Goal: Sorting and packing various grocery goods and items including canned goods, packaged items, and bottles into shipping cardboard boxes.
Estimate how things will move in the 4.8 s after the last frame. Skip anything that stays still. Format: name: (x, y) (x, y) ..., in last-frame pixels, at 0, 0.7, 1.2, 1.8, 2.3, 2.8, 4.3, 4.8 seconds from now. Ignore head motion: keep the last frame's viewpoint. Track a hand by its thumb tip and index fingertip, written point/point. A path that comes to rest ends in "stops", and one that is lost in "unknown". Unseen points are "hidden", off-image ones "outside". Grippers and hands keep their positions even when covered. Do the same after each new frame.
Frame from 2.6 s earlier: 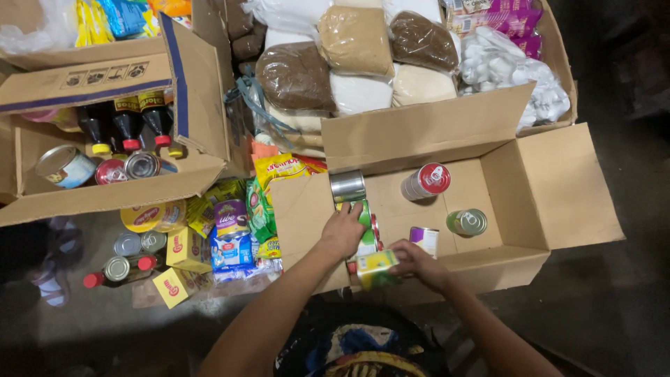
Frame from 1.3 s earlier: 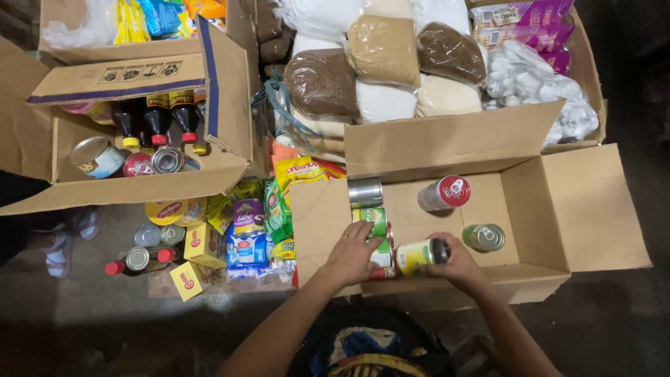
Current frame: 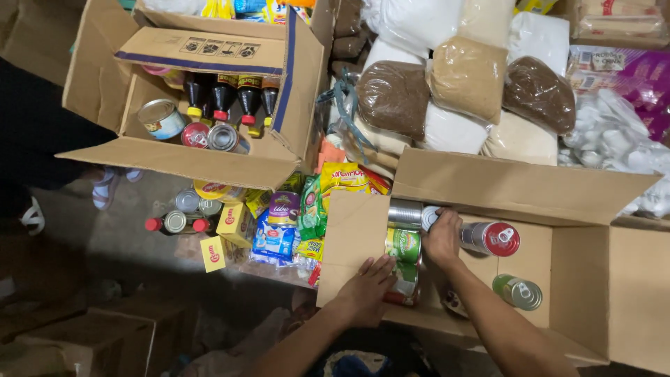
cardboard box with blue-striped flaps: (204, 110) (204, 110) (204, 110) (204, 110) (204, 110) (204, 110) (229, 110) (229, 105)
left hand: (383, 309)/(394, 275) (379, 295)/(382, 281) (214, 231)/(220, 213) (144, 192)/(145, 177) (41, 130)/(54, 119) (77, 88)/(88, 65) (219, 11)/(236, 13) outside
right hand: (422, 230)/(440, 210) (423, 270)/(433, 259) (326, 236)/(330, 226) (246, 215)/(248, 204) (192, 158)/(189, 147) (182, 99)/(189, 94) (172, 66)/(185, 45) (176, 20)/(193, 7)

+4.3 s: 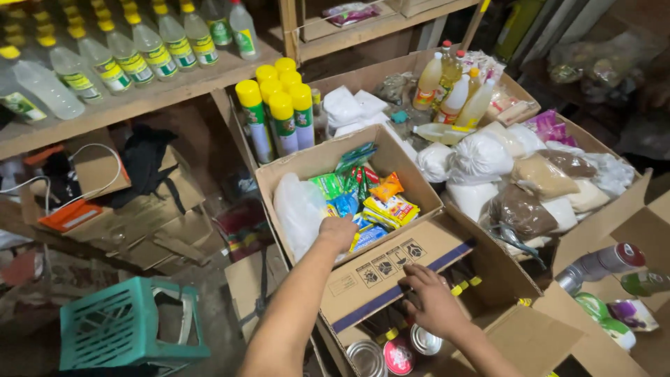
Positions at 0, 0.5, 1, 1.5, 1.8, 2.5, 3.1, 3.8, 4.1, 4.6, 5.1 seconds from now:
yellow Surf detergent packet: (337, 218) (307, 246) (309, 241) (311, 242) (311, 244) stops
yellow Surf detergent packet: (392, 210) (392, 210) (383, 209) (363, 206) (344, 232) stops
bunch of blue sachets: (344, 205) (344, 205) (344, 205) (344, 205) (344, 205) (334, 193) (318, 210) stops
orange packet: (386, 187) (386, 187) (386, 187) (386, 187) (386, 187) (386, 187) (367, 195) (366, 192) (340, 193) (352, 196) (352, 196)
left hand: (346, 240)/(355, 233) (292, 256)/(301, 247) (309, 255)/(310, 246) (305, 252)/(309, 241) (315, 251)/(308, 239) (314, 251)/(310, 239) (314, 245)/(310, 236) (314, 245)/(309, 235) (311, 245)/(310, 235) stops
right hand: (407, 306)/(402, 281) (405, 266)/(400, 247) (392, 214)/(400, 208) (362, 226)/(380, 218) (344, 227)/(360, 214) (336, 202)/(345, 179) (375, 197)/(382, 174) (372, 204)/(368, 192) (348, 206)/(350, 197) (368, 225)/(372, 214) (368, 244)/(365, 229)

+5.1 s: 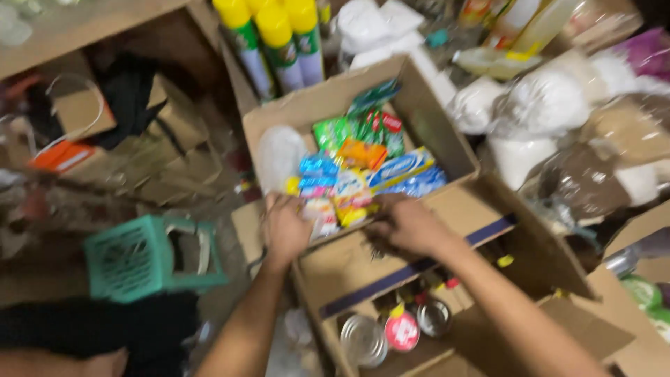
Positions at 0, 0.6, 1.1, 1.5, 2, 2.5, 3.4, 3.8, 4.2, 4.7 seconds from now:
cardboard box with blue-striped flaps: (429, 293) (429, 293) (424, 293) (422, 298) (430, 302) (438, 309) (421, 317) (423, 309) (421, 300) (417, 288)
dark sauce bottle with yellow cap: hidden (381, 302) (381, 302) (381, 302) (381, 302) (381, 302) (377, 300) (488, 348) hidden hidden
dark bottle with orange label and yellow cap: hidden (465, 287) (465, 287) (465, 287) (465, 287) (465, 287) (465, 287) (465, 287) (465, 287) (465, 269)
left hand: (303, 218)/(304, 205) (299, 218)/(301, 209) (296, 215)/(295, 208) (291, 209)/(294, 203) (300, 215)/(300, 207) (353, 303)/(363, 286) (306, 328)/(334, 258) (338, 337)/(349, 266) (343, 333)/(346, 261) (479, 251)/(474, 238)
right hand: (375, 228)/(372, 208) (498, 332)/(502, 297) (502, 347)/(503, 334) (492, 359)/(495, 341) (400, 351)/(410, 327) (388, 257)/(397, 235) (377, 311)/(398, 298) (489, 331)/(509, 312) (504, 311)/(535, 305) (551, 303)/(551, 284)

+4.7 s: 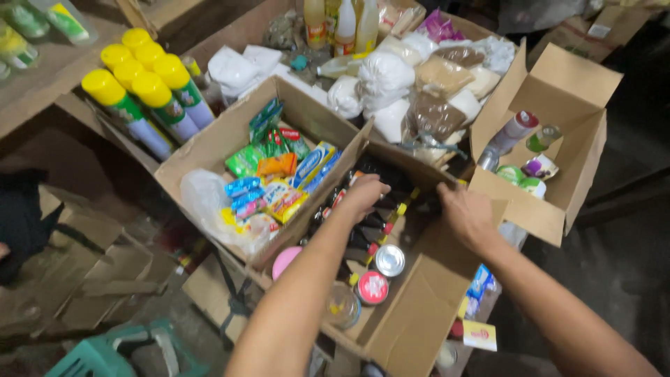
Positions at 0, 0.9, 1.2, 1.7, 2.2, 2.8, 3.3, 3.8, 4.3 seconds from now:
dark bottle with orange label and yellow cap: (374, 197) (379, 194) (382, 190) (419, 210) (410, 207) (422, 204) (431, 201) stops
dark sauce bottle with yellow cap: (391, 181) (391, 181) (391, 181) (391, 181) (391, 181) (379, 176) (409, 165) (438, 154) (435, 157)
left hand: (390, 192)/(385, 188) (376, 171)/(371, 136) (380, 175)/(372, 133) (377, 173)/(375, 129) (374, 173)/(373, 127) (372, 178)/(367, 136) (374, 191)/(381, 176) (398, 207)/(400, 206) (400, 204)/(410, 190)
right hand: (450, 201)/(444, 189) (389, 218)/(399, 196) (393, 208)/(401, 198) (419, 218)/(434, 209) (406, 216)/(418, 204) (395, 190)/(397, 185) (424, 168)/(433, 153) (451, 149)/(464, 139) (448, 151)/(461, 142)

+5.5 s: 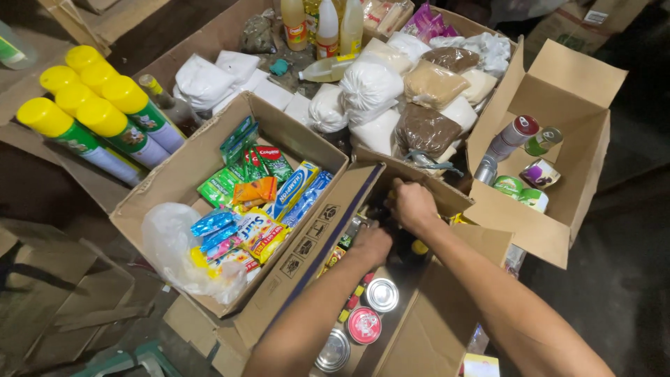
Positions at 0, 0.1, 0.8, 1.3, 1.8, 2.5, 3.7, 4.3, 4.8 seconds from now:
dark sauce bottle with red cap: (344, 259) (344, 259) (344, 259) (344, 259) (348, 257) (385, 238) (384, 226) stops
dark sauce bottle with red cap: (329, 283) (329, 283) (329, 283) (329, 283) (329, 283) (329, 283) (323, 280) (308, 267) (311, 262)
clear bottle with yellow cap: (359, 228) (363, 229) (360, 189) stops
clear bottle with yellow cap: hidden hidden hidden hidden hidden (351, 257) (343, 237) (353, 238) (351, 244)
left hand: (380, 255)/(381, 242) (382, 252)/(382, 245) (348, 207)/(355, 194) (337, 224)/(346, 203) (324, 258)/(328, 236) (360, 248)/(359, 224) (336, 309)/(346, 284) (315, 272)/(318, 253) (318, 265)/(318, 246)
right hand: (390, 203)/(397, 190) (389, 203)/(397, 191) (410, 258)/(414, 240) (394, 255)/(396, 235) (350, 276)/(363, 245) (376, 236)/(389, 222) (366, 263)/(372, 243) (349, 244)/(360, 234) (351, 261)/(354, 235)

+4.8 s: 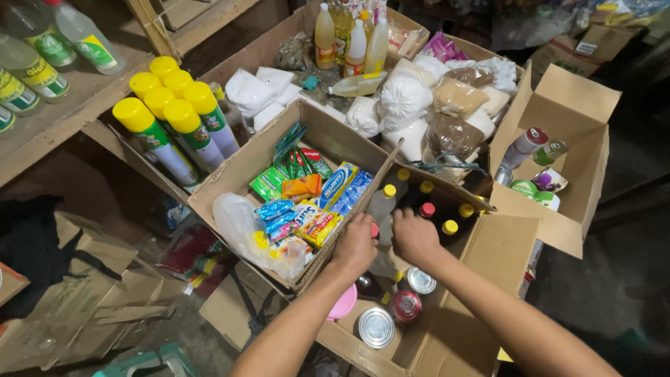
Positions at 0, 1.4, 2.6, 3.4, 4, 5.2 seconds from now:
dark sauce bottle with yellow cap: (367, 286) (367, 286) (359, 280) (363, 249) stops
clear bottle with yellow cap: (384, 267) (392, 249) (387, 255) stops
can with red lid: (406, 305) (406, 305) (406, 305) (406, 305) (389, 296) (365, 294)
left hand: (371, 240)/(372, 224) (381, 246)/(380, 203) (350, 301)/(347, 261) (354, 313)/(345, 262) (357, 311)/(349, 263) (358, 315)/(350, 266)
right hand: (396, 242)/(399, 219) (384, 249)/(395, 235) (366, 298)/(377, 286) (368, 264)/(369, 243) (394, 310)/(382, 288) (386, 304)/(397, 291)

